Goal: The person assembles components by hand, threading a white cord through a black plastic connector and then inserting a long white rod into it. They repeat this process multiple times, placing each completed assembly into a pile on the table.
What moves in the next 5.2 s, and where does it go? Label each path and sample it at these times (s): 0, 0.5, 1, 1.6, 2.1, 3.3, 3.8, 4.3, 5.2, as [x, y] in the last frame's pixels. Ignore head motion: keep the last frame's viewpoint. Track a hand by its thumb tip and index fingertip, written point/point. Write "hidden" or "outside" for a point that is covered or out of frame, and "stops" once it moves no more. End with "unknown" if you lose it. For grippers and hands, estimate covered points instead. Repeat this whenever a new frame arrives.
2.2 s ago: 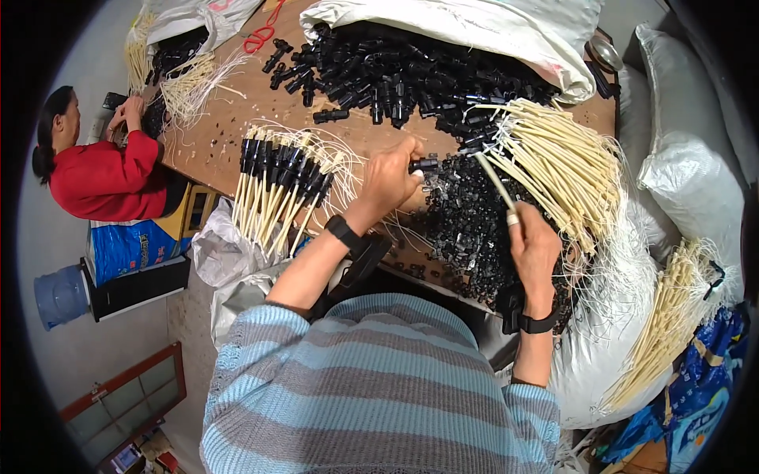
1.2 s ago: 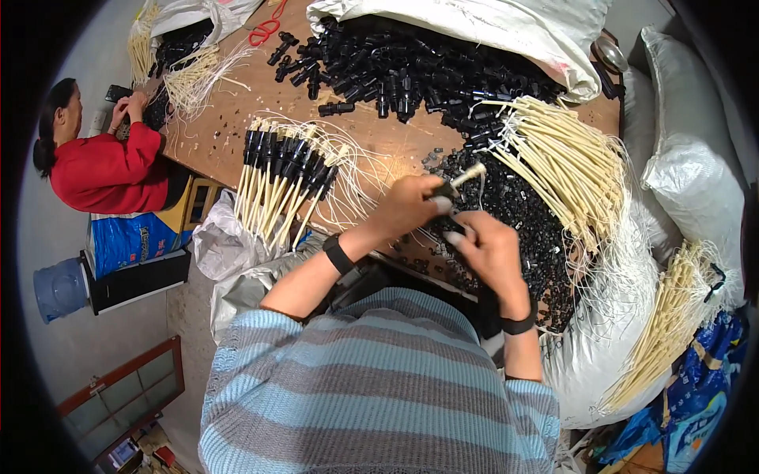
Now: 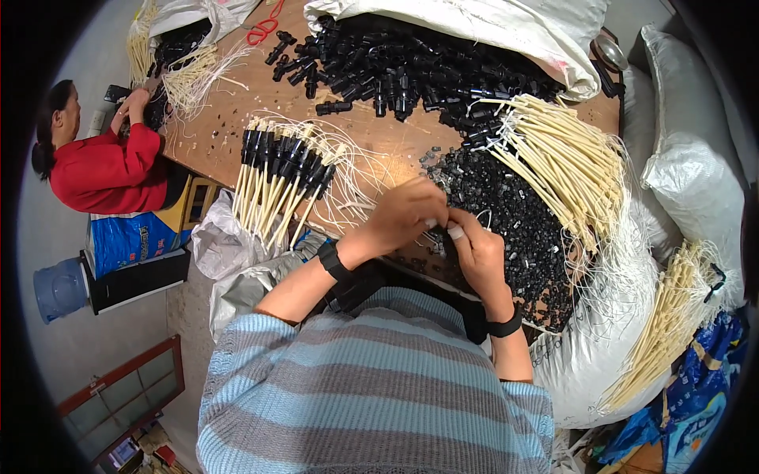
black plastic connector: hidden [452, 224] [455, 224] [458, 225] [440, 211] hidden hidden hidden hidden
long white rod with cord: hidden [423, 219] [388, 207] [380, 210] [366, 216] hidden hidden hidden hidden
black plastic connector: hidden hidden hidden hidden hidden [423, 138] [426, 148] [445, 193] [441, 197]
long white rod with cord: hidden hidden hidden hidden hidden [518, 173] [479, 184] [467, 189] [464, 186]
left hand: [429, 219]/[443, 214] [413, 158]/[420, 149] [456, 212]/[461, 202] [449, 225]/[467, 207] [432, 218]/[439, 201] [406, 135]/[432, 124] [416, 154]/[433, 140] [442, 203]/[450, 194] [440, 209]/[447, 199]
right hand: [448, 225]/[448, 216] [470, 223]/[468, 222] [465, 212]/[460, 212] [482, 220]/[476, 208] [463, 225]/[455, 208] [547, 205]/[551, 195] [505, 220]/[507, 208] [494, 220]/[500, 219] [461, 225]/[462, 216]

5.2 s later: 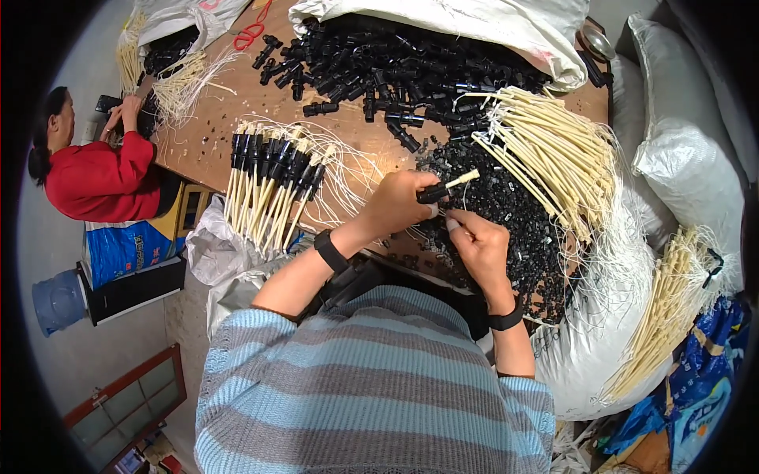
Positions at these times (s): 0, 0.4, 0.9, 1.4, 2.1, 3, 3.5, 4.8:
black plastic connector: [432, 193] [435, 206] [427, 208] [446, 221] [449, 221] [457, 211] [462, 205] hidden
long white rod with cord: [454, 181] [451, 200] [362, 202] [417, 219] [417, 216] [395, 193] [381, 178] hidden
left hand: [431, 205]/[438, 195] [419, 211]/[438, 194] [429, 214]/[443, 201] [420, 185]/[438, 180] [407, 158]/[416, 149] [449, 196]/[460, 185] [448, 196]/[462, 184] [403, 155]/[413, 140]
right hand: [453, 220]/[452, 211] [459, 215]/[458, 207] [448, 218]/[449, 210] [463, 219]/[461, 211] [464, 214]/[461, 215] [462, 197]/[463, 192] [480, 203]/[475, 194] [533, 190]/[537, 184]

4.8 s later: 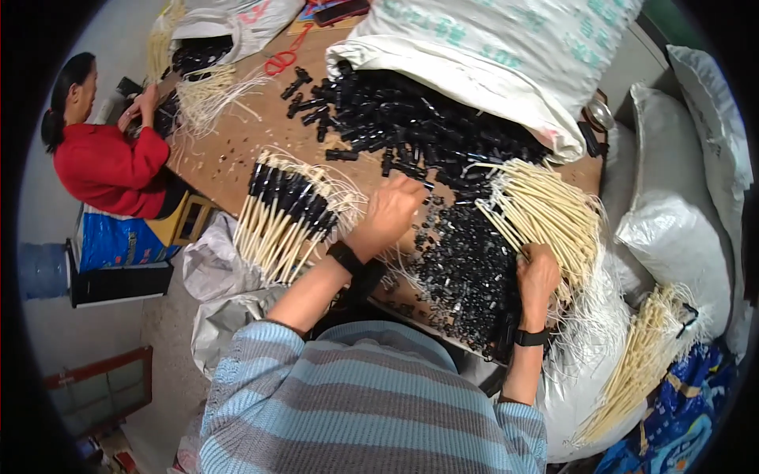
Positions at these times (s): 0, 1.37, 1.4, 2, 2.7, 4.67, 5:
black plastic connector: [422, 185] [434, 236] [436, 241] [439, 256] hidden hidden hidden
long white rod with cord: [503, 231] [450, 226] [454, 232] [455, 254] hidden hidden hidden
left hand: [412, 211]/[424, 199] [432, 253]/[432, 243] [432, 254]/[433, 244] [426, 257]/[442, 247] [429, 269]/[436, 264] [430, 260]/[438, 253] [434, 263]/[441, 255]
right hand: [524, 253]/[528, 248] [443, 275]/[451, 269] [441, 274]/[448, 267] [457, 269]/[456, 260] [442, 274]/[443, 266] [450, 264]/[451, 259] [446, 276]/[443, 273]

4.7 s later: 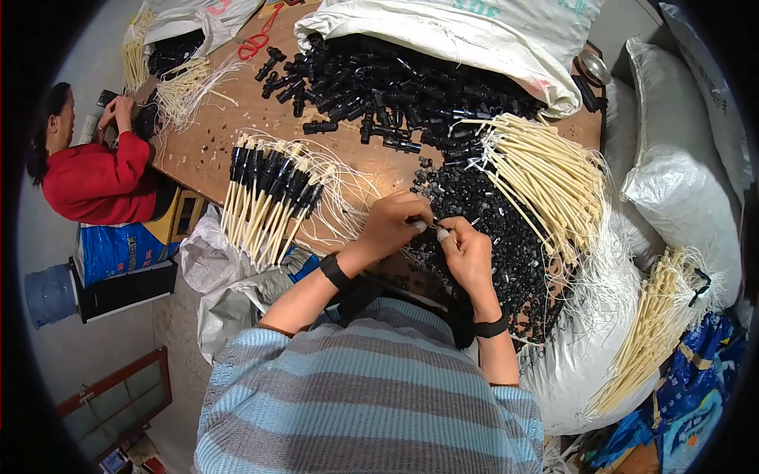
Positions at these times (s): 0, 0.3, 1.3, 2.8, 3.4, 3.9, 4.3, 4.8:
black plastic connector: hidden hidden [426, 247] [427, 232] [297, 179] hidden hidden hidden
long white rod with cord: hidden hidden [396, 244] [452, 232] [280, 204] hidden hidden hidden
black plastic connector: [402, 145] [402, 145] [402, 145] [402, 145] [402, 145] [408, 150] [412, 173] [419, 192]
long white rod with cord: hidden hidden hidden hidden hidden [503, 196] [460, 200] [460, 235]
left hand: [420, 227]/[428, 219] [424, 229]/[430, 221] [388, 192]/[400, 180] [421, 238]/[434, 219] [293, 191]/[287, 168] [401, 155]/[409, 138] [403, 181]/[416, 166] [428, 222]/[443, 218]
right hand: [442, 230]/[443, 224] [439, 243]/[436, 240] [440, 243]/[437, 246] [446, 247]/[443, 232] [429, 234]/[434, 211] [527, 223]/[533, 219] [486, 229]/[486, 216] [478, 242]/[481, 220]

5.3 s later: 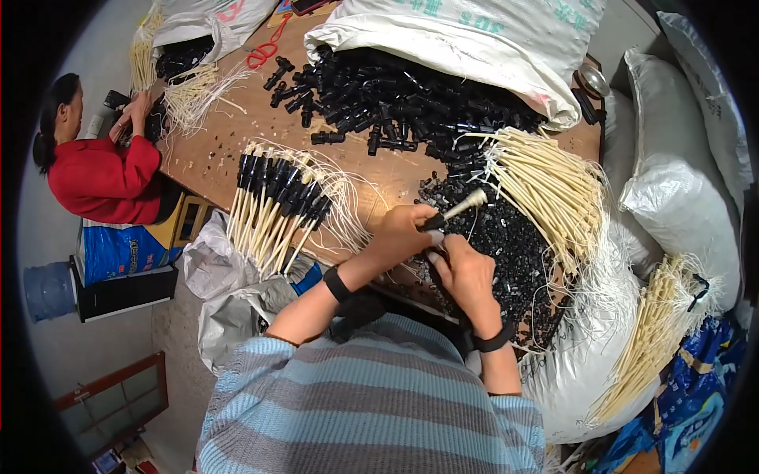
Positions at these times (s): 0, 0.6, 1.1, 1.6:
black plastic connector: [432, 222] [435, 238] [436, 234] [440, 248]
long white rod with cord: [454, 211] [453, 235] [459, 227] [472, 249]
left hand: [433, 229]/[434, 222] [419, 239]/[437, 227] [429, 246]/[442, 228] [423, 248]/[440, 234]
right hand: [436, 252]/[440, 241] [455, 251]/[455, 246] stops

